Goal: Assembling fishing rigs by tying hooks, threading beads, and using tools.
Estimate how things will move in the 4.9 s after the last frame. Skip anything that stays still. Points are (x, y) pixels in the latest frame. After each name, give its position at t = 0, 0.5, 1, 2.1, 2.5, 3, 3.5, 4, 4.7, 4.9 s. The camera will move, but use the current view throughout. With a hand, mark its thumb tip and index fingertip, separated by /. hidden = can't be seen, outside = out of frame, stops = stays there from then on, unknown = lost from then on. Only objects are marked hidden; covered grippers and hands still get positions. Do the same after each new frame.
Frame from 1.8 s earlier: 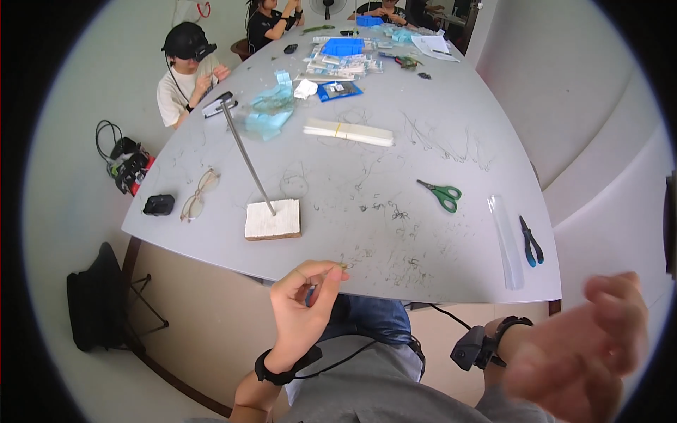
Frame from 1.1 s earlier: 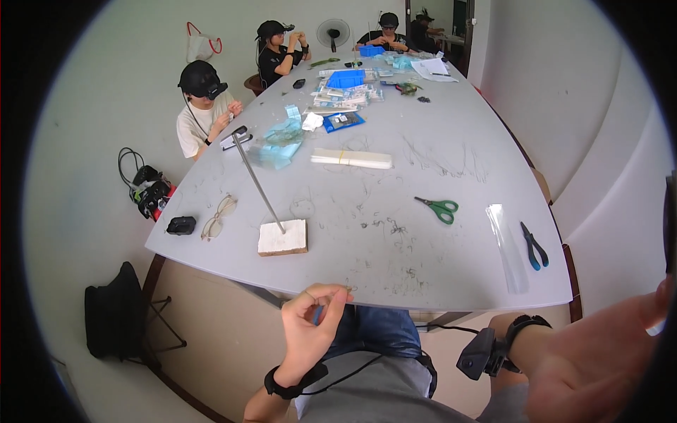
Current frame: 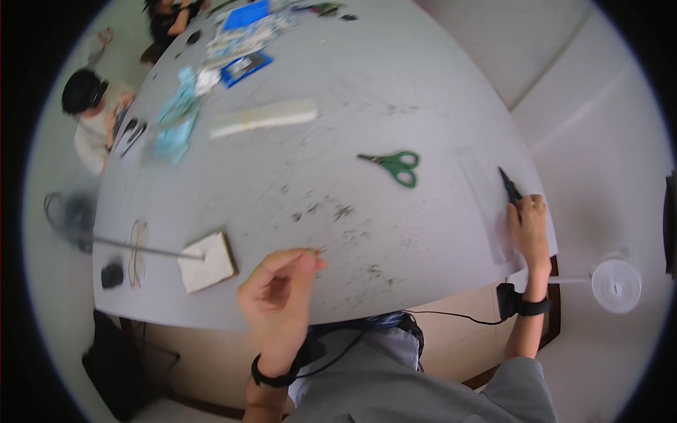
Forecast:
fishing rig with hooks and line: (319, 251) (306, 264) (298, 269) (309, 269) (309, 270) (288, 277) (293, 288) (282, 289) (278, 286) (286, 288)
black and blue pliers: (513, 192) (466, 212) (369, 279) (376, 274) (373, 275) (456, 214) (511, 192) (507, 203) stops
green scissors: (392, 165) (392, 165) (392, 165) (392, 165) (392, 165) (392, 165) (392, 165) (392, 164) (421, 204) (392, 246)
left hand: (310, 263)/(308, 252) (305, 277)/(296, 272) (300, 284)/(284, 276) (304, 289)/(291, 277) (306, 289)/(292, 279) (279, 287)/(274, 284) (284, 297)/(282, 293) (278, 300)/(277, 293) (277, 300)/(271, 293) (286, 303)/(280, 294)
right hand: (513, 208)/(521, 207) (468, 245)/(476, 234) (378, 310)/(386, 293) (385, 303)/(392, 287) (384, 302)/(388, 282) (460, 239)/(469, 232) (512, 201)/(518, 203) (416, 167)/(416, 158) (434, 221)/(432, 200) (401, 264)/(403, 249)

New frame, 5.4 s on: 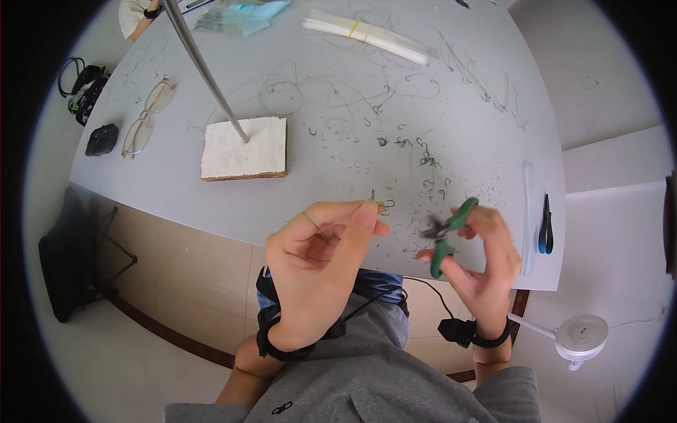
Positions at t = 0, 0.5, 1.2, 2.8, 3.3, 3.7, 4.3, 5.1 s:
fishing rig with hooks and line: (381, 204) (388, 211) (391, 212) (399, 210) (399, 210) (399, 209) (389, 203) (392, 231)
green scissors: (445, 233) (433, 231) (437, 232) (439, 220) (439, 222) (440, 223) (485, 141) (473, 151)
left hand: (370, 219)/(373, 208) (376, 225)/(376, 221) (379, 227)/(379, 226) (382, 228)/(384, 215) unknown
right hand: (425, 257)/(459, 217) (433, 254)/(462, 228) (438, 251)/(465, 231) (441, 253)/(466, 217) (444, 251)/(467, 220) (445, 249)/(468, 224) (491, 160)/(501, 155) (416, 242)/(436, 235)

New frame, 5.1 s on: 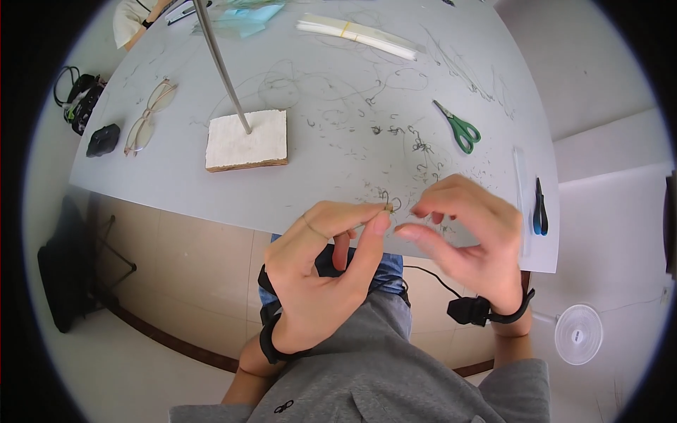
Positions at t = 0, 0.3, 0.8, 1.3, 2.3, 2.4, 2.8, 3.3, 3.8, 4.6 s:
fishing rig with hooks and line: (389, 205) (392, 208) (398, 223) (406, 221) (469, 149) (460, 157) (439, 157) (429, 151) (419, 23) (243, 87)
left hand: (376, 221)/(378, 212) (373, 225)/(375, 216) (382, 234)/(385, 224) (384, 232)/(391, 216) (234, 292)/(253, 302) (167, 265)/(213, 303) (152, 243)/(215, 298) (283, 232)/(276, 195) (274, 238)/(245, 191) (228, 125)/(258, 88)
right hand: (413, 217)/(431, 208) (405, 217)/(421, 205) (408, 238)/(420, 216) (415, 230)/(425, 221) (484, 166)/(518, 152) (479, 171)/(511, 158) (463, 178)/(499, 155) (456, 160)/(486, 145) (456, 51)/(482, 27) (309, 69)/(292, 36)

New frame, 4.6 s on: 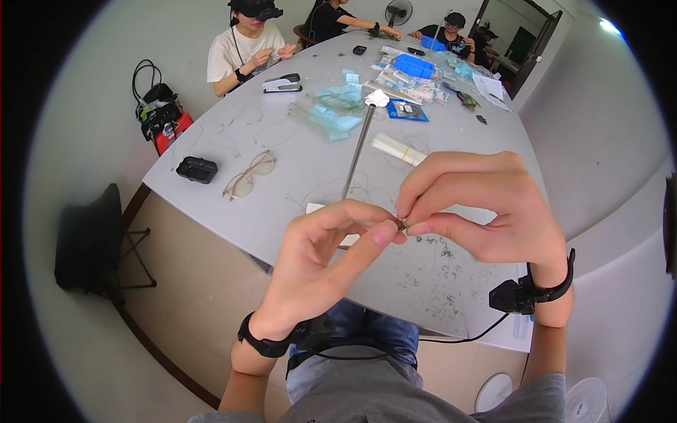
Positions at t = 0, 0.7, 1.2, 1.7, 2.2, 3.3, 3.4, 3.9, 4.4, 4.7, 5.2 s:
fishing rig with hooks and line: (403, 225) (379, 199) (360, 116) (366, 109) (368, 117) stops
clear plastic sleeve: (520, 285) (520, 285) (520, 285) (520, 285) (520, 285) (520, 285) (520, 285) (520, 285) (518, 293) (519, 291) (542, 282)
left hand: (389, 233)/(400, 223) (372, 199)/(379, 195) (354, 123)/(360, 122) (361, 121)/(366, 121) (363, 124)/(365, 129) (294, 178)/(302, 171) (285, 209)/(291, 200) (292, 269)/(300, 264) (326, 274)/(331, 271) (328, 275)/(330, 275) (382, 288)/(389, 263)
right hand: (422, 224)/(425, 220) (411, 191)/(410, 168) (394, 112)/(383, 100) (380, 110)/(372, 99) (379, 113)/(375, 108) (437, 116)/(429, 110) (448, 127)/(443, 122) (530, 259)/(535, 255) (518, 283)/(525, 283) (523, 281)/(527, 281) (550, 270)/(550, 269)

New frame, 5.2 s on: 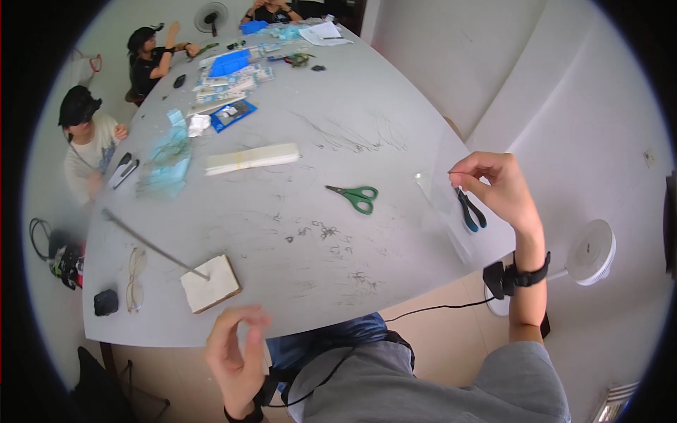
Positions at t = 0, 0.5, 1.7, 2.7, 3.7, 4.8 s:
clear plastic sleeve: (441, 211) (194, 243) (56, 177) (74, 156) (123, 197) (55, 145)
left hand: (261, 328)/(250, 302) (248, 281)/(259, 263) (67, 191)/(83, 177) (89, 172)/(99, 158) (128, 233)/(121, 211) unknown
right hand: (455, 180)/(454, 179) (206, 186)/(202, 179) (133, 222)/(123, 210) (130, 222)/(129, 209) (159, 235)/(154, 223) (90, 184)/(90, 159)

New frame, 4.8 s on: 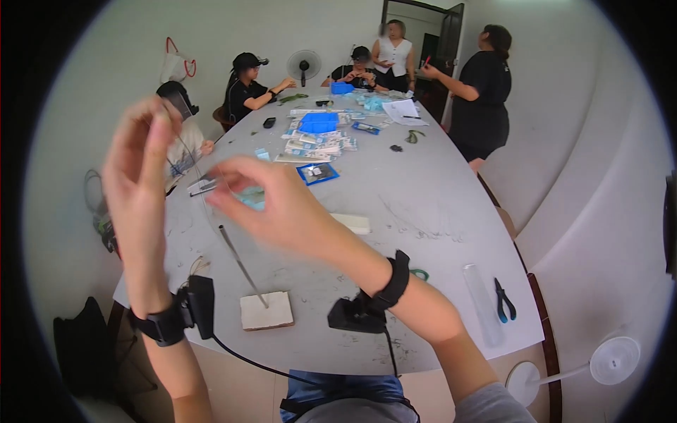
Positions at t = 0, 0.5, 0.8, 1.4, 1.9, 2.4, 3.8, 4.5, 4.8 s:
clear plastic sleeve: (193, 159) (259, 171) (253, 198) (237, 203) (253, 211) (244, 205) stops
fishing rig with hooks and line: hidden hidden hidden hidden hidden hidden (461, 238) (473, 199) (420, 247)
left hand: (166, 120)/(172, 114) (128, 82)/(140, 62) (193, 262)/(197, 246) (202, 356)/(206, 350) (203, 355)/(207, 350) (237, 352)/(244, 348) (265, 338)/(268, 336) (310, 335)/(314, 326) (394, 287)/(397, 259)
right hand: (213, 202)/(215, 181) (260, 164)/(252, 159) (337, 207)/(331, 210) (236, 175)/(238, 175) (244, 196)/(252, 185) (461, 185)/(463, 184) (461, 217)/(462, 216) (479, 171)/(481, 179) (434, 236)/(435, 235)

